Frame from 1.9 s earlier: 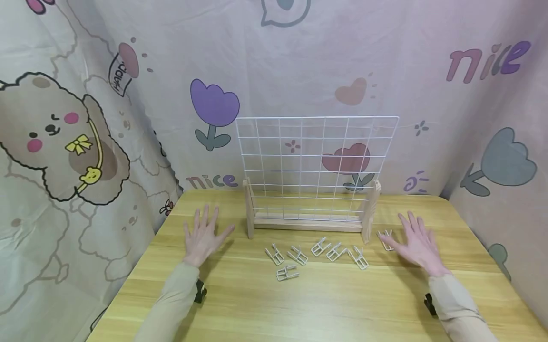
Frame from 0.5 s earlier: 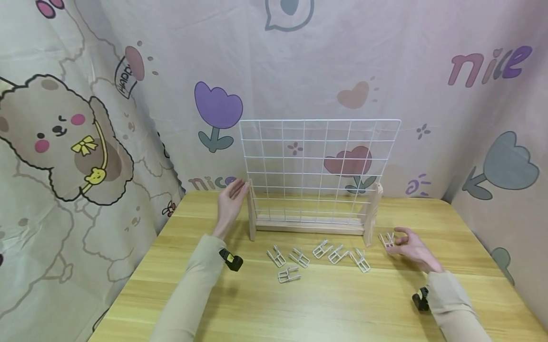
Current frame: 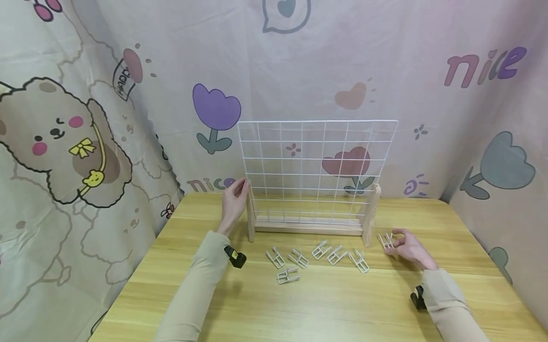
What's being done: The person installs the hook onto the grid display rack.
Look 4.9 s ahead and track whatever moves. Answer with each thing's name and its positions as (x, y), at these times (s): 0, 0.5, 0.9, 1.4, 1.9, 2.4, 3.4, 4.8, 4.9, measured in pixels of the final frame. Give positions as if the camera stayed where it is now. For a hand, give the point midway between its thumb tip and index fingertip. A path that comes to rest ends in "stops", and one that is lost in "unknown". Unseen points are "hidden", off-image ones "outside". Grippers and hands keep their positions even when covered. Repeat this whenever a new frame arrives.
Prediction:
white double-prong hook: (387, 243) (386, 242) (384, 244) (385, 244) (388, 230) (393, 209) (378, 177) (358, 153) (358, 153)
right hand: (387, 244) (388, 245) (386, 248) (388, 252) (387, 237) (391, 212) (377, 182) (356, 157) (356, 157)

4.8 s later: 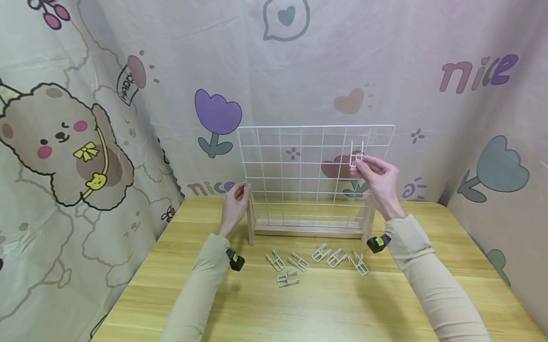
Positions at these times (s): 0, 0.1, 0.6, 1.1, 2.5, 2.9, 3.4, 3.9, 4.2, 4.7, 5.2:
right hand: (354, 160) (354, 160) (354, 162) (355, 163) (364, 244) (359, 259) (358, 265) (362, 268) (360, 267) stops

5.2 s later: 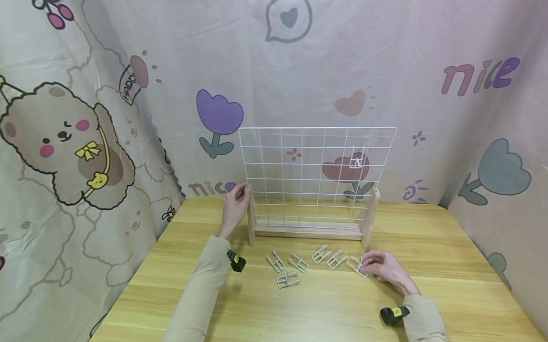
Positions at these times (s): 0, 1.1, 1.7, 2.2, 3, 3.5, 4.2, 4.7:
white double-prong hook: (358, 267) (357, 267) (357, 258) (352, 229) (338, 187) (335, 172) (334, 162) (333, 158)
right hand: (357, 268) (358, 274) (358, 264) (350, 235) (334, 190) (331, 175) (331, 166) (330, 162)

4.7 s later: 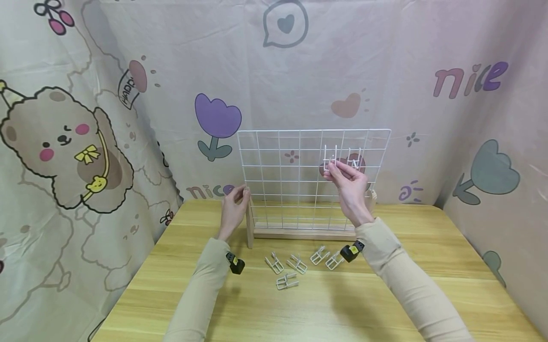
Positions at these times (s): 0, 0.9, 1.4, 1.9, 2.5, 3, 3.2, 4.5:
right hand: (328, 163) (327, 160) (328, 164) (329, 169) (326, 213) (331, 249) (332, 253) (340, 264)

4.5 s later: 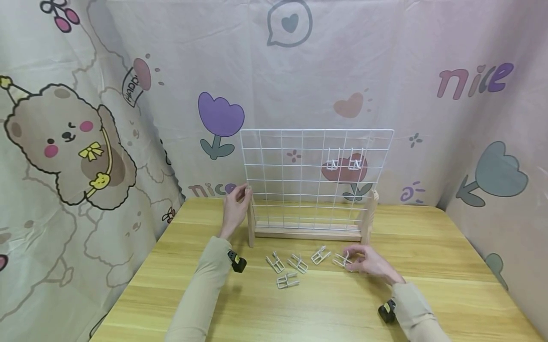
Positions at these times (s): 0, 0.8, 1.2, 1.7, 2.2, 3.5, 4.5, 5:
white double-prong hook: (343, 261) (343, 264) (344, 264) (345, 264) (345, 263) (338, 249) (332, 221) (328, 207)
right hand: (341, 264) (342, 266) (343, 268) (345, 270) (345, 271) (338, 258) (330, 231) (325, 214)

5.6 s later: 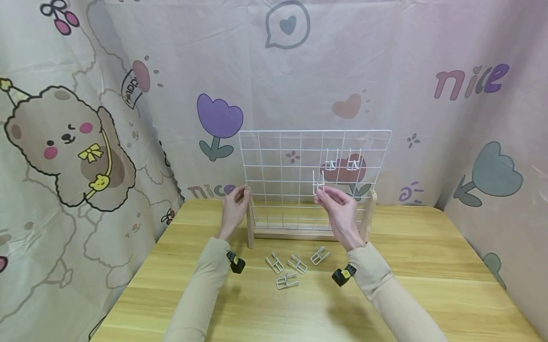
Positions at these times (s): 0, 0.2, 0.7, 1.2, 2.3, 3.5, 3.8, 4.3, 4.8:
white double-prong hook: (319, 185) (316, 177) (311, 163) stops
right hand: (315, 192) (314, 184) (309, 170) (308, 164) (307, 168) (318, 227) (321, 243) (317, 246) (318, 247)

